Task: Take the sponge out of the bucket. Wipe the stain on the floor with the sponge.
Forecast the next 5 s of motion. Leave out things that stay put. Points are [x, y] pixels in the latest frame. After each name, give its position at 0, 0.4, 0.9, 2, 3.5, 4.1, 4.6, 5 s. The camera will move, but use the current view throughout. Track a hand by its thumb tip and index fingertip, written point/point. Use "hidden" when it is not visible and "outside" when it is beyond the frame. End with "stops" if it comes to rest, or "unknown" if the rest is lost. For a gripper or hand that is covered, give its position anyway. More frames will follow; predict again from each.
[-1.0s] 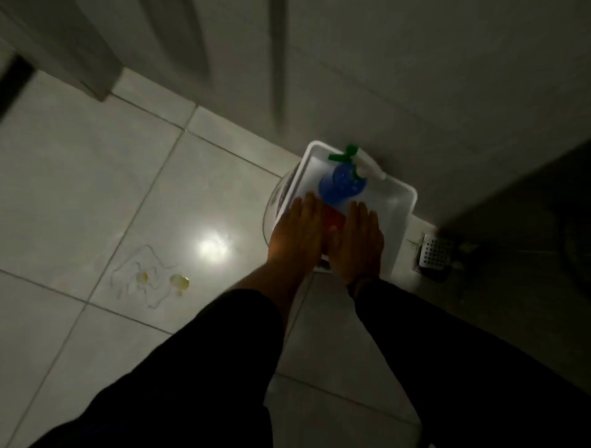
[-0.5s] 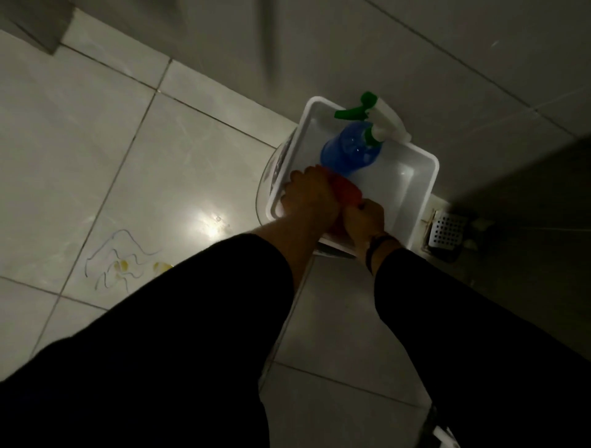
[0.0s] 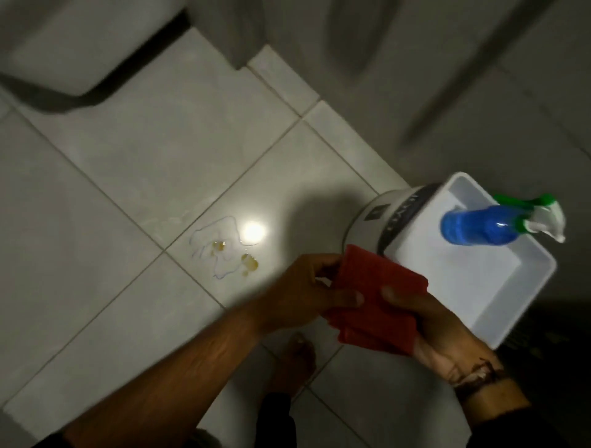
red sponge cloth: [377, 300] [253, 251] [218, 216] [221, 225] [213, 301] [220, 307] [237, 287] [223, 240]
left hand: [358, 299]/[362, 271] [177, 296]/[161, 281] [164, 285]/[147, 268] stops
right hand: [377, 296]/[351, 269] [251, 244]/[248, 237] [210, 227]/[216, 202] [211, 234]/[222, 210] [213, 317]/[199, 296] [213, 317]/[205, 296] [228, 299]/[228, 277] [219, 252]/[220, 228]

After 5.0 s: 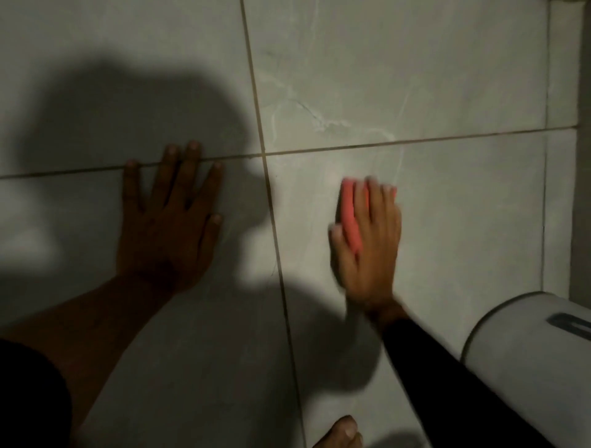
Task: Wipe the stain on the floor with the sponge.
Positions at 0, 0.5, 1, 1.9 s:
red sponge cloth: [364, 212] [303, 152] [371, 167] [258, 265]
left hand: [212, 212]/[206, 160] [212, 213]/[207, 161] [214, 211]/[209, 159] [207, 241]/[191, 187]
right hand: [340, 224]/[363, 188] [280, 198]/[296, 158] [343, 173]/[377, 145] [245, 290]/[247, 249]

